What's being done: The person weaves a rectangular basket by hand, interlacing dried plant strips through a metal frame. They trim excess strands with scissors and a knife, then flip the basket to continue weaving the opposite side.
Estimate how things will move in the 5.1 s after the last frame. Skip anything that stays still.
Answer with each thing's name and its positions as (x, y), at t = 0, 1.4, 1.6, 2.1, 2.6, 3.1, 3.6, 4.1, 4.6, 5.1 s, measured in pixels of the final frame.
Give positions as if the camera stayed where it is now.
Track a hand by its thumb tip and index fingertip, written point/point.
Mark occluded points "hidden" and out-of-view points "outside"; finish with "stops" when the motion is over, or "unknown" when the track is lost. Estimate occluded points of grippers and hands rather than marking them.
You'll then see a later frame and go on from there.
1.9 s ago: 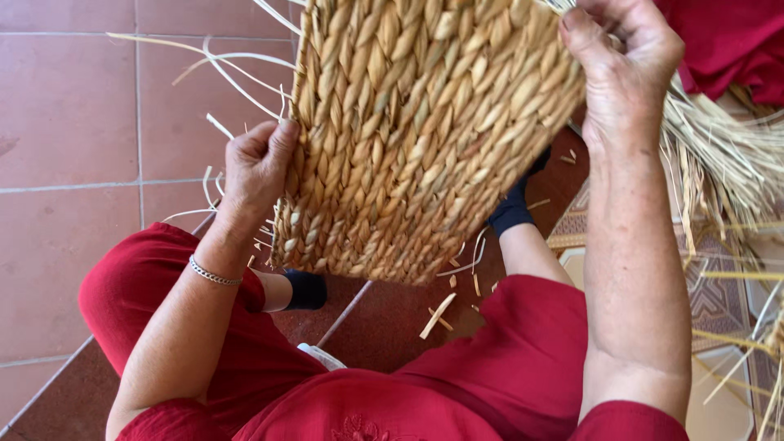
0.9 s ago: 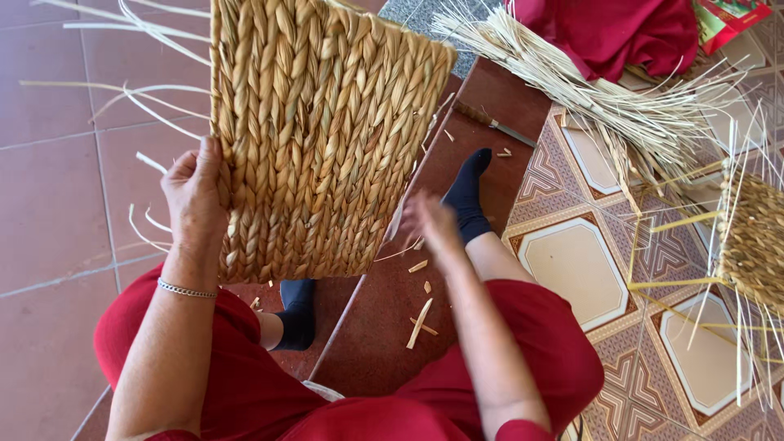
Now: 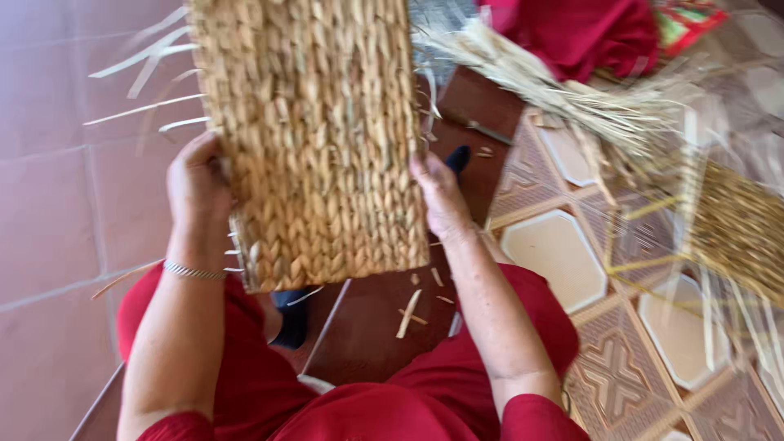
small woven basket on metal frame: (316, 135) outside outside outside outside outside stops
large woven basket with long loose strands: (735, 227) (735, 227) (735, 227) (735, 227) (735, 227) (771, 267) outside outside (562, 169) (444, 181)
left hand: (216, 139)/(222, 130) (497, 215)/(499, 211) (494, 218)/(496, 216) unknown
right hand: (416, 153)/(401, 143) outside outside outside outside (735, 276)/(686, 280) outside outside outside/(782, 268) (669, 159)/(661, 187)

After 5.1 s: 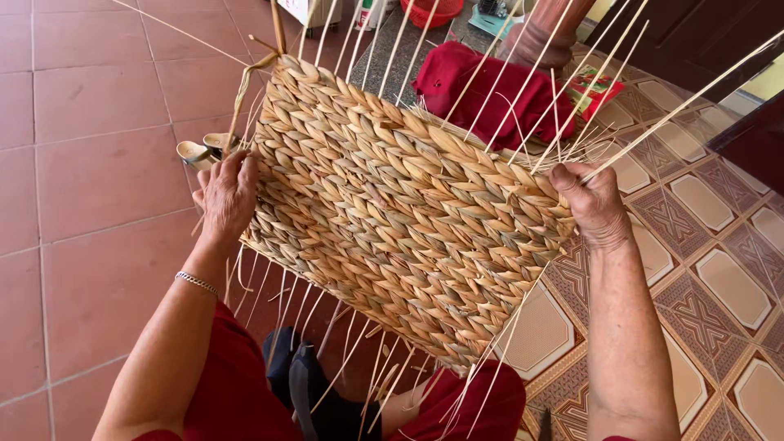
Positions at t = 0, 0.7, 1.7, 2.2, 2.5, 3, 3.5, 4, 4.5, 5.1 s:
large woven basket with long loose strands: (398, 214) (408, 188) (454, 157) (429, 216) (435, 223) (479, 201) (470, 212) (460, 221) (453, 227) (445, 232)
black scissors: (545, 425) (545, 425) (545, 425) (545, 425) (545, 425) (545, 425) (489, 427) (522, 433) (487, 362) (472, 378)
left hand: (251, 165)/(243, 156) (257, 148)/(250, 131) (256, 91)/(260, 93) (341, 107)/(340, 99) (383, 174)/(385, 150) (428, 319)/(442, 289) (413, 333)/(425, 288) (423, 307)/(433, 291) (422, 266)/(429, 265) (424, 308)/(432, 301)
right hand: (553, 171)/(556, 193) (580, 183)/(570, 206) (697, 177)/(655, 192) (539, 265)/(547, 251) (531, 276)/(540, 268) (512, 376)/(516, 381) outside (513, 431)/(531, 428) (478, 373)/(497, 338) (464, 399)/(479, 355)

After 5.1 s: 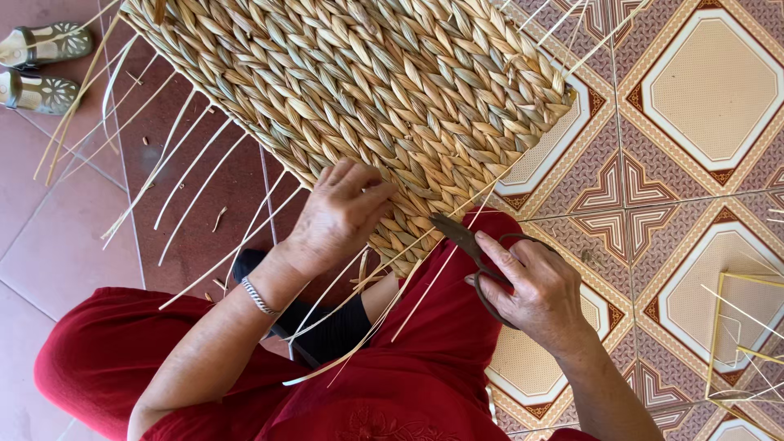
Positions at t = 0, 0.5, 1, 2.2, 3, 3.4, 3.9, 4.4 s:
large woven basket with long loose strands: (355, 92) (349, 90) (344, 87) (342, 91) (338, 97) (339, 97) (353, 106) (353, 106)
black scissors: (480, 254) (470, 245) (460, 243) (463, 248) (473, 260) (462, 254) (516, 247) (530, 238)
left hand: (389, 201)/(395, 189) (395, 207)/(398, 199) (391, 203)/(394, 199) (385, 215)/(407, 197) (404, 223)/(403, 220) (401, 228)/(402, 217) (256, 180)/(254, 179) (360, 180)/(367, 174)
right hand: (476, 280)/(481, 234) (464, 276)/(463, 227) (460, 269)/(460, 218) (466, 265)/(463, 219) (479, 292)/(476, 244) (466, 277)/(459, 234) (505, 268)/(522, 228) (525, 258)/(543, 205)

